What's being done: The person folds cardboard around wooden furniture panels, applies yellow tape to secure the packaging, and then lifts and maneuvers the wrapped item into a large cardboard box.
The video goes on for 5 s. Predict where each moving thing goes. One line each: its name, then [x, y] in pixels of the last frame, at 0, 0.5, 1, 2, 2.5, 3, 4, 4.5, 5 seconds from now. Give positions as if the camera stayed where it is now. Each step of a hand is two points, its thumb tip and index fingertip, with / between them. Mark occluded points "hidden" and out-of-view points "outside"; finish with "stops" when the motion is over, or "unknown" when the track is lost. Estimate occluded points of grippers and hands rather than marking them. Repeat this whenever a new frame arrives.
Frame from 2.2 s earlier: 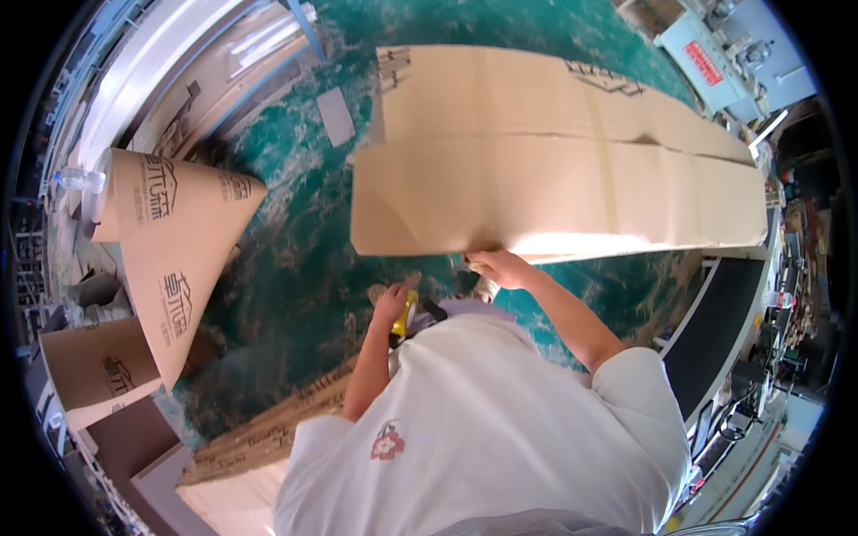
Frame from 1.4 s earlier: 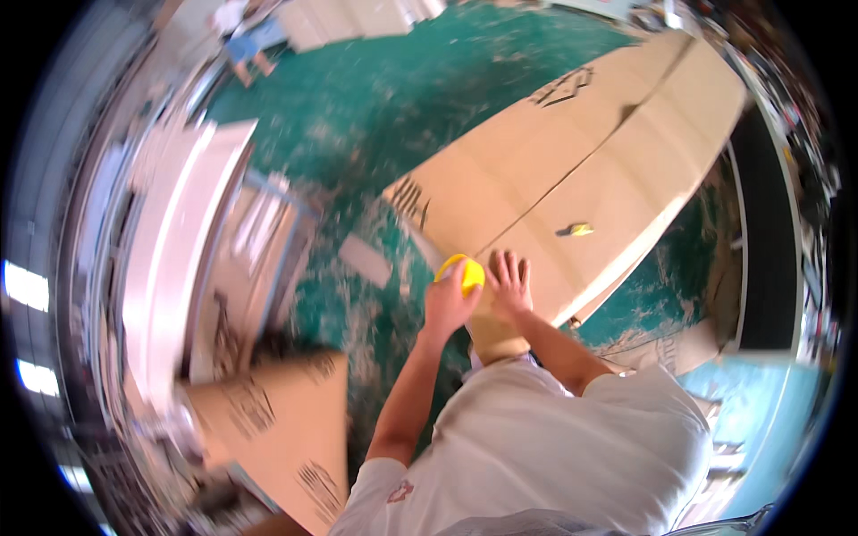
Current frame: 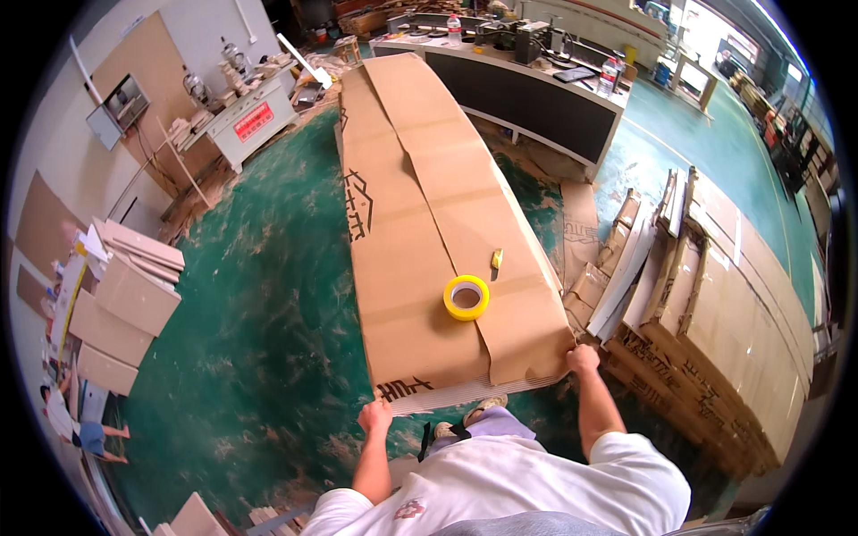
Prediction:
yellow tape roll: [465, 297] [465, 297] [465, 297] [465, 297] [465, 297] [465, 297] [465, 300] [532, 344] [503, 236]
long cardboard-wrapped panel package: [436, 221] [441, 249] [430, 256] [431, 256] [441, 241] [448, 246] [448, 235] stops
left hand: [385, 401]/[379, 409] [383, 393]/[380, 390] [374, 393]/[373, 397] [362, 387]/[370, 388] [415, 352]/[405, 337] [515, 357]/[532, 343] [476, 325]/[470, 313] [543, 344]/[534, 341] [515, 241]/[516, 224]
right hand: [569, 353]/[576, 357] [556, 353]/[556, 346] [569, 356]/[554, 358] [569, 349]/[559, 350] [569, 332]/[571, 343] [580, 353]/[568, 337] [497, 295]/[496, 277] [594, 366]/[595, 367] [534, 349]/[514, 339]

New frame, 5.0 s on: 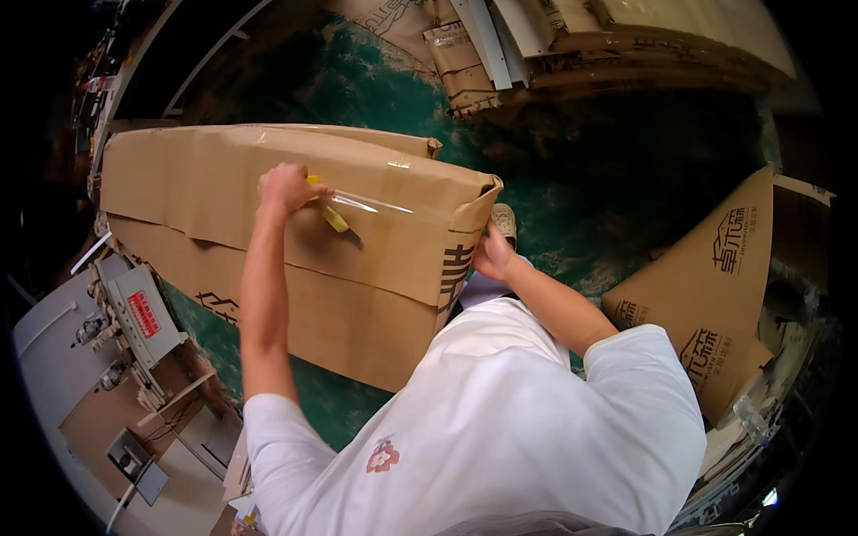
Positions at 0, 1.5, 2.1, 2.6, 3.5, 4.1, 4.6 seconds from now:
yellow tape roll: [314, 185] [296, 237] [378, 267] [420, 352] [311, 307] [325, 321] [431, 415]
yellow utility knife: [339, 224] [359, 231] [353, 243] [345, 252] [319, 241] [291, 342] [298, 365]
left hand: [323, 189]/[302, 172] [328, 208]/[325, 205] [373, 274]/[353, 246] [422, 391]/[421, 362] [328, 308]/[323, 300] [310, 335]/[305, 315] [423, 451]/[422, 432]
right hand: [478, 216]/[450, 229] [370, 242]/[371, 233] [379, 232]/[391, 222] [433, 294]/[424, 292] [339, 219]/[351, 204] [311, 313]/[321, 304] [460, 322]/[460, 320]

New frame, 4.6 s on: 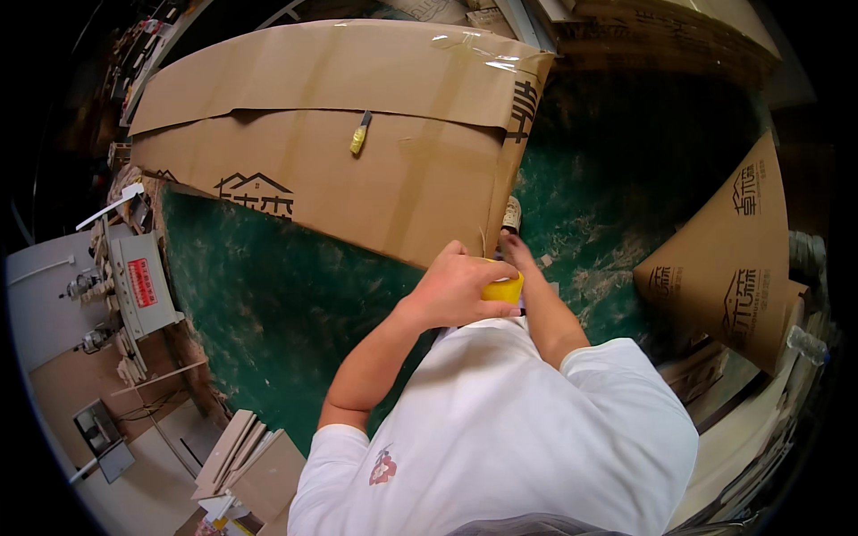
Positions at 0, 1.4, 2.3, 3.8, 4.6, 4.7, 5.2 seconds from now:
yellow tape roll: [501, 288] [343, 243] [346, 229] [273, 198] [172, 240] [160, 224] [148, 155]
yellow utility knife: [361, 134] [368, 248] [394, 255] [319, 206] [196, 142] stops
left hand: [506, 309]/[504, 272] [373, 235]/[373, 233] [376, 237]/[376, 239] [269, 185]/[279, 179] [163, 237]/[167, 231] [154, 222]/[158, 215] [146, 159]/[147, 151]
right hand: [513, 230]/[511, 234] [424, 245]/[416, 228] [423, 262]/[430, 264] [338, 191]/[346, 196] [160, 214]/[166, 209] [152, 217]/[158, 212] [171, 49]/[175, 45]

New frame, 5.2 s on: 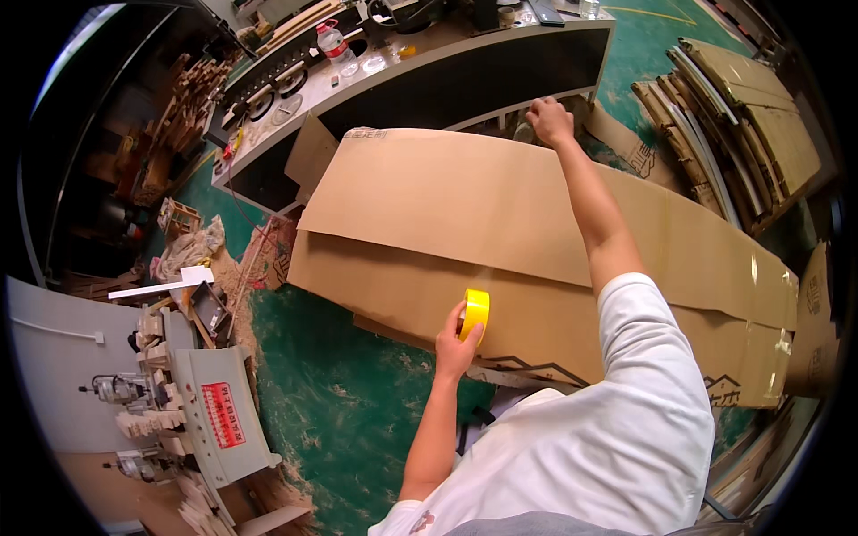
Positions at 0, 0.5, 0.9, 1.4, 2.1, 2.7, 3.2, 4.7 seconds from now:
yellow tape roll: [473, 315] [478, 314] [481, 309] [449, 321] [437, 374] [437, 374] [444, 364] [424, 253]
yellow utility knife: [654, 331] [654, 331] [654, 331] [654, 331] [654, 331] [645, 332] [500, 374] [491, 276]
left hand: [480, 326]/[465, 306] [463, 341]/[472, 316] [460, 336]/[470, 313] [411, 323]/[426, 294] [512, 198]/[498, 170] [453, 357]/[447, 326] [442, 338]/[427, 350] [348, 437]/[349, 434]
right hand: [528, 114]/[534, 112] [515, 135]/[521, 134] [479, 192]/[488, 183] [454, 303]/[454, 310] [472, 385]/[480, 388] [654, 336]/[660, 324] [511, 378]/[509, 369] [437, 431]/[441, 426]

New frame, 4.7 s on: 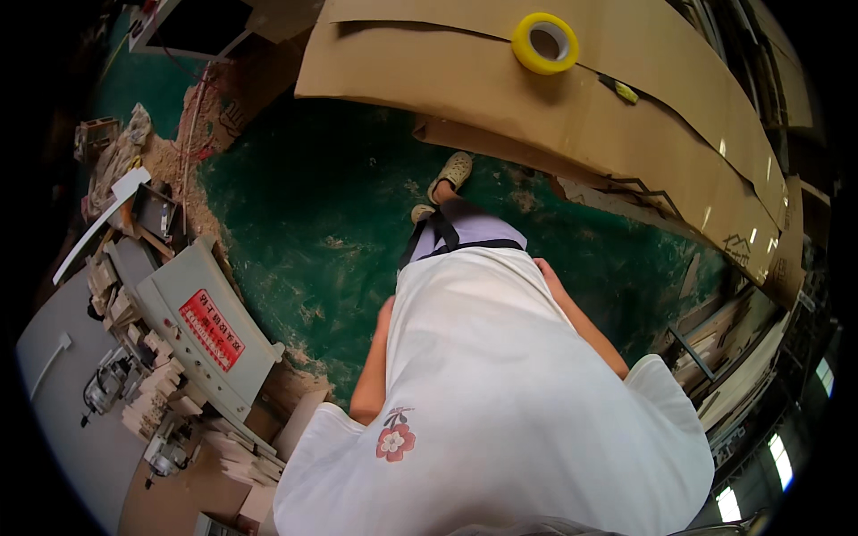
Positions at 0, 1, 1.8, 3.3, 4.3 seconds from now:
left hand: [399, 304]/[396, 299] [278, 261]/[282, 258] [436, 270]/[439, 268] [266, 211]/[233, 186] [308, 239]/[310, 212]
right hand: [524, 269]/[524, 262] [474, 278]/[475, 274] [461, 246]/[466, 243] [282, 195]/[278, 188] [396, 157]/[375, 139]

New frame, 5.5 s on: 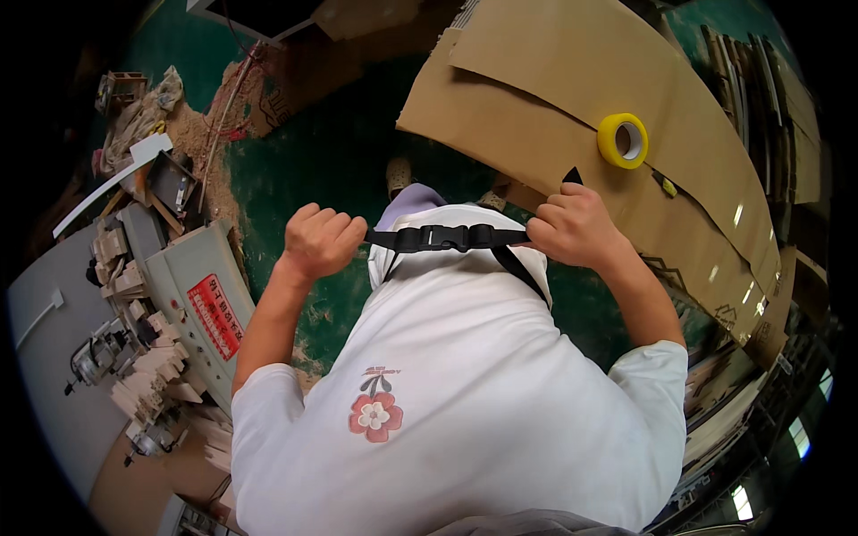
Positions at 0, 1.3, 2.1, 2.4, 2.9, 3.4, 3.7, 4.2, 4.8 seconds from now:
long cardboard-wrapped panel package: [630, 147] [630, 147] [630, 147] [630, 147] [630, 147] [646, 166] [631, 160] [598, 151] [583, 140]
left hand: [356, 231]/[351, 236] [515, 295]/[507, 282] [435, 220]/[437, 197] [385, 183]/[392, 164] [439, 20]/[455, 10] outside outside outside [494, 34]/[544, 73]
right hand: [519, 244]/[556, 238] [551, 289]/[581, 290] [593, 258]/[603, 258] [509, 62]/[521, 41] [452, 57]/[465, 36] [435, 121]/[479, 147] [446, 135]/[439, 155] [435, 157]/[419, 179] [432, 144]/[422, 161]

